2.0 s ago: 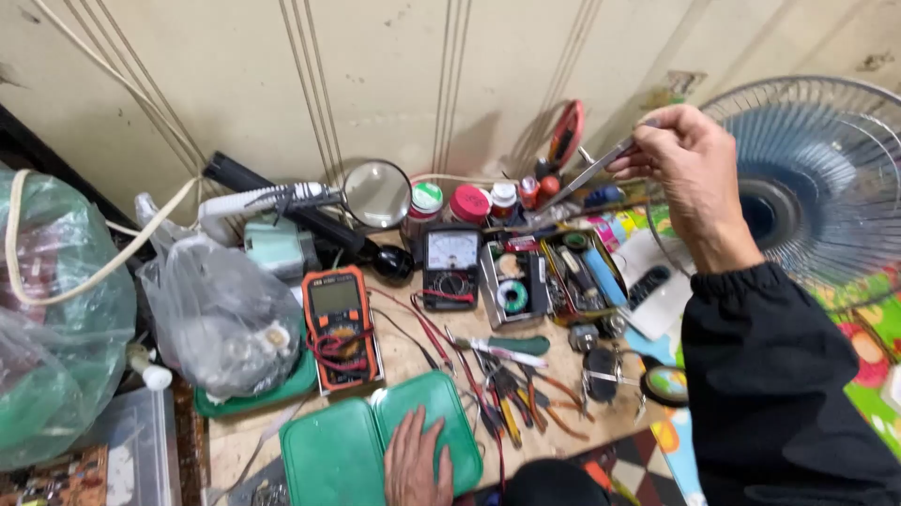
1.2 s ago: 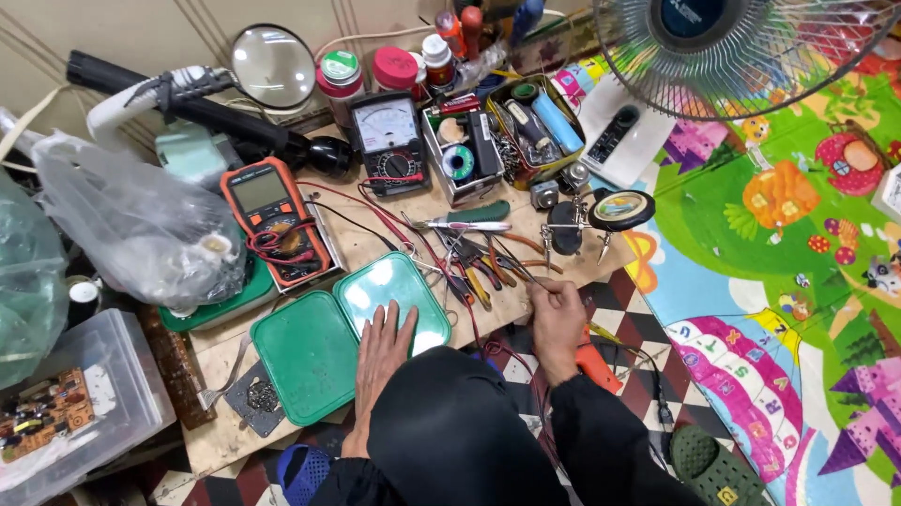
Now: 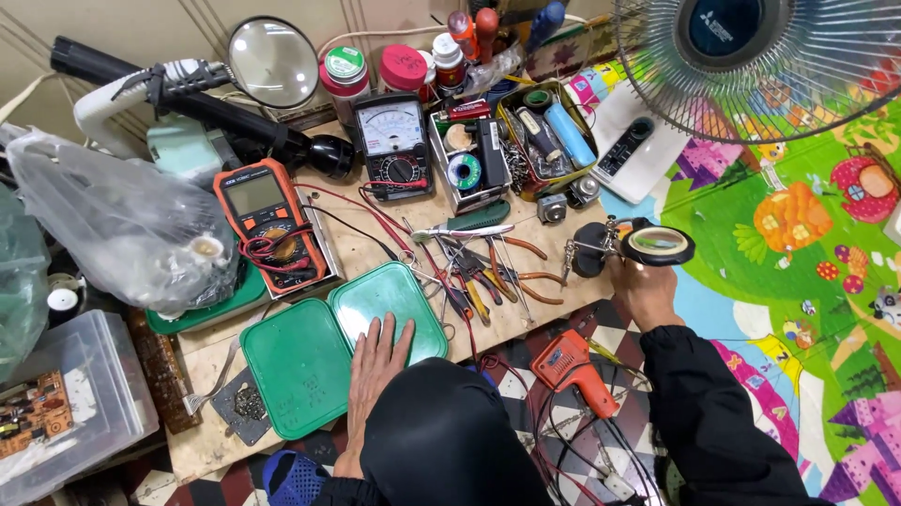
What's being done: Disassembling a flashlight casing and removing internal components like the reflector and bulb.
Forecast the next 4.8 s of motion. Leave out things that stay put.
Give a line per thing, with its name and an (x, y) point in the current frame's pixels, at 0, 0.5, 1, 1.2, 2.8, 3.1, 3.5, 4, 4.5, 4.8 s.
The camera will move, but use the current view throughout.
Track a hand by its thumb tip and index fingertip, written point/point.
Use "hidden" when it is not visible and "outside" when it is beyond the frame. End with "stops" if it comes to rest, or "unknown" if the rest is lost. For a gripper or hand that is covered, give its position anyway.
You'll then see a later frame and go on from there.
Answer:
long flat metal file: (515, 281) (515, 281) (519, 280) (505, 287) (491, 260) stops
red and black test leads: (439, 278) (439, 278) (439, 278) (439, 278) (439, 278) (439, 278) (437, 280) (476, 262) (459, 231) (375, 288)
left hand: (426, 371)/(410, 322) (423, 361)/(411, 320) (419, 365)/(410, 324) (422, 365)/(410, 323) (395, 357)/(410, 322) (417, 365)/(408, 322) (424, 377)/(406, 327) (422, 376)/(404, 326) (427, 371)/(405, 325) (386, 313)/(393, 303)
right hand: (615, 260)/(617, 242) (552, 324)/(558, 305) (531, 314)/(530, 289) (519, 322)/(516, 292) unknown

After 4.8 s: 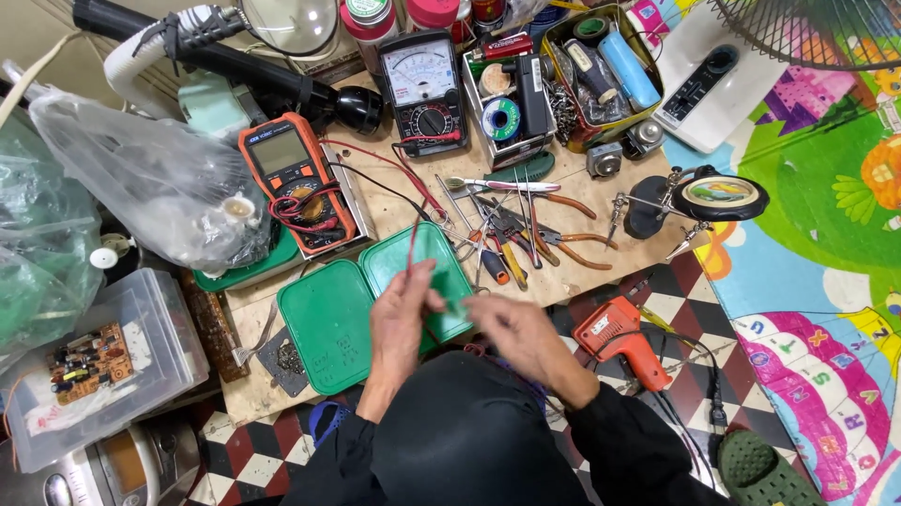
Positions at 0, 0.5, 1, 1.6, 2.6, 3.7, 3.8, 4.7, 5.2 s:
red and black test leads: (414, 246) (395, 253) (391, 249) (395, 246) (411, 244) (387, 242) (380, 237) (389, 243) (393, 236)
orange and black screwdriver: (493, 261) (497, 258) (511, 246) (518, 230) outside outside outside outside outside
metal tweezers: hidden hidden hidden hidden hidden hidden hidden (551, 246) (594, 244)
left hand: (420, 273)/(428, 262) (390, 288)/(399, 284) (385, 284)/(395, 279) (390, 281)/(407, 283) (405, 279)/(418, 280) (378, 276)/(401, 276) (372, 274)/(395, 275) (379, 276)/(398, 277) (386, 272)/(405, 273)
right hand: (479, 315)/(461, 303) (483, 284)/(496, 284) (515, 268)/(525, 269) (539, 243)/(541, 223) outside outside outside (551, 262)/(550, 266) (625, 259)/(603, 262)

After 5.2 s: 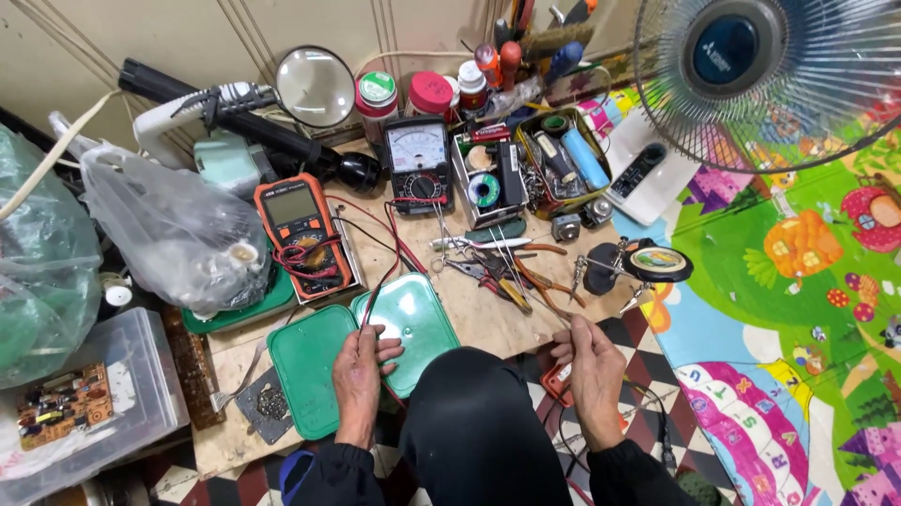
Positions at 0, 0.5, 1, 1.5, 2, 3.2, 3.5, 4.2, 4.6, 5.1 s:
long flat metal file: (511, 267) (511, 267) (511, 267) (511, 267) (511, 261) hidden hidden hidden (510, 322) (510, 322)
metal tweezers: (553, 306) (575, 190) (563, 183) hidden hidden hidden hidden hidden hidden hidden
small steel forceps: (442, 236) (442, 236) (442, 236) (442, 236) (442, 236) (442, 236) (442, 236) (425, 228) (485, 203) (534, 195)
red-handled pliers: (481, 275) (481, 275) (481, 275) (481, 275) (481, 275) (469, 301) stops
right hand: (580, 320)/(562, 323) (579, 197)/(566, 203) (573, 184)/(573, 203) (544, 216)/(564, 196) (515, 295)/(521, 288) (492, 302)/(492, 292) (481, 270)/(479, 264) (437, 253)/(446, 240) (487, 214)/(480, 208) (541, 207)/(542, 189)

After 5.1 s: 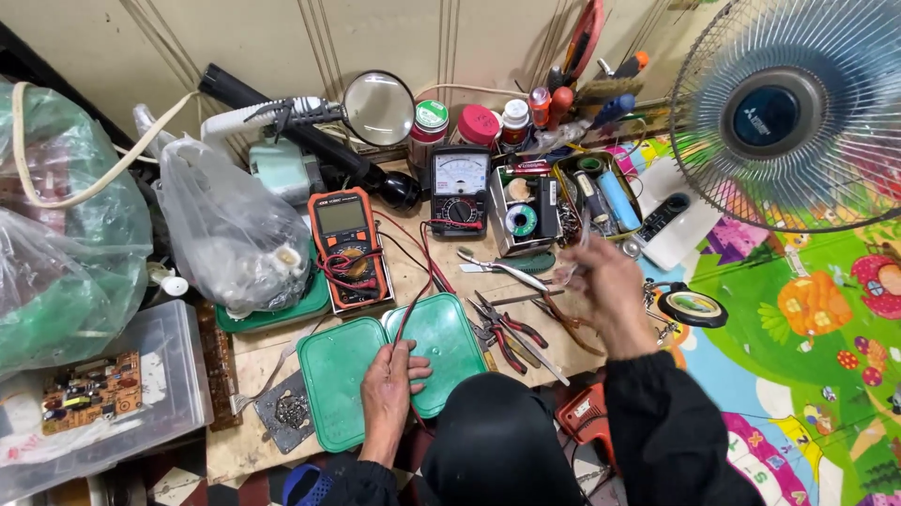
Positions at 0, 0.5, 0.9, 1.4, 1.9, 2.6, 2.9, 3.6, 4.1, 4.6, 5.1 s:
white toothbrush: (507, 270) (507, 270) (507, 270) (507, 270) (500, 278) (621, 188) (633, 76) (594, 92) (585, 99) (589, 97) (589, 87)
small steel forceps: (583, 236) (591, 188) (581, 177) hidden hidden hidden hidden hidden hidden hidden hidden
right hand: (583, 248)/(583, 229) (603, 201)/(605, 198) (597, 189)/(602, 188) (573, 191)/(584, 179) (528, 293)/(531, 286) (611, 196)/(609, 197) (636, 75)/(642, 70) (591, 94)/(597, 95) (579, 110)/(584, 111) (583, 107)/(586, 113) (578, 108)/(604, 106)

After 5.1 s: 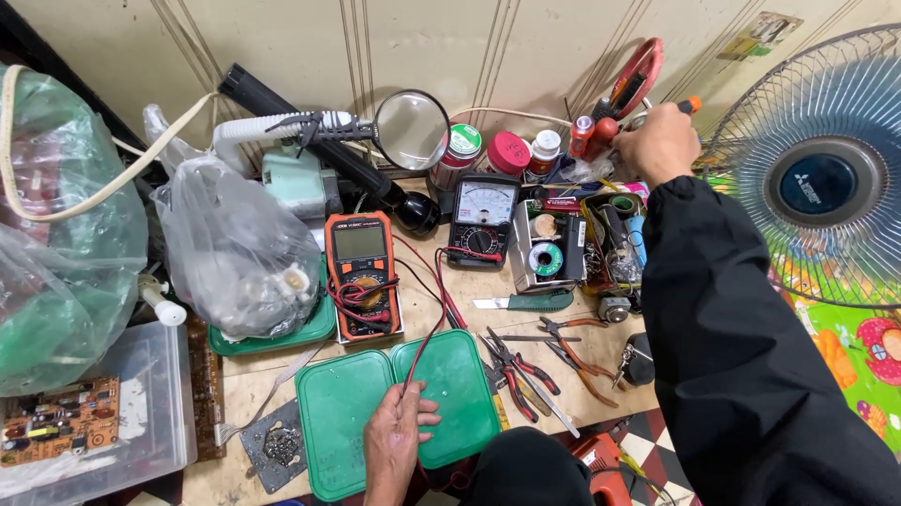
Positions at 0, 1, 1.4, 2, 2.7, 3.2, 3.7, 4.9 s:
white toothbrush: (633, 125) hidden hidden hidden (586, 188) (586, 188) (586, 188) (644, 132)
orange soldering gun: (601, 464) (614, 478) (606, 479) (609, 468) stops
thin yellow pick tool: hidden (646, 470) (646, 470) (635, 472) (729, 466) (701, 254) (647, 253) hidden
right hand: (618, 144)/(646, 145) outside outside/(638, 494) (646, 475)/(651, 471) (705, 472)/(743, 437) (704, 263)/(707, 254) (653, 259)/(655, 251) (655, 141)/(646, 134)

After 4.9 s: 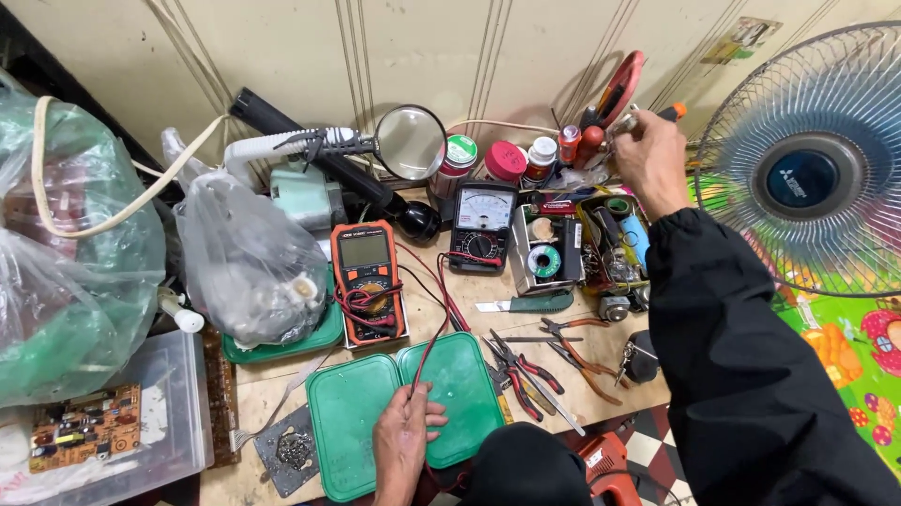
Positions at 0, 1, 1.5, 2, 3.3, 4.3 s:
red and black test leads: (427, 353) (428, 350) (430, 349) (428, 349) (429, 353) (547, 376)
white toothbrush: (619, 129) (665, 81) (656, 50) (646, 66) hidden hidden
left hand: (423, 389)/(433, 391) (421, 388)/(432, 391) (421, 388)/(431, 393) (419, 388)/(429, 392) (427, 388)/(434, 389) (545, 475)/(544, 459)
right hand: (627, 137)/(619, 131) (694, 38)/(690, 33) (654, 41)/(649, 46) (654, 49)/(652, 53) (601, 239)/(603, 222) (562, 397)/(574, 384)

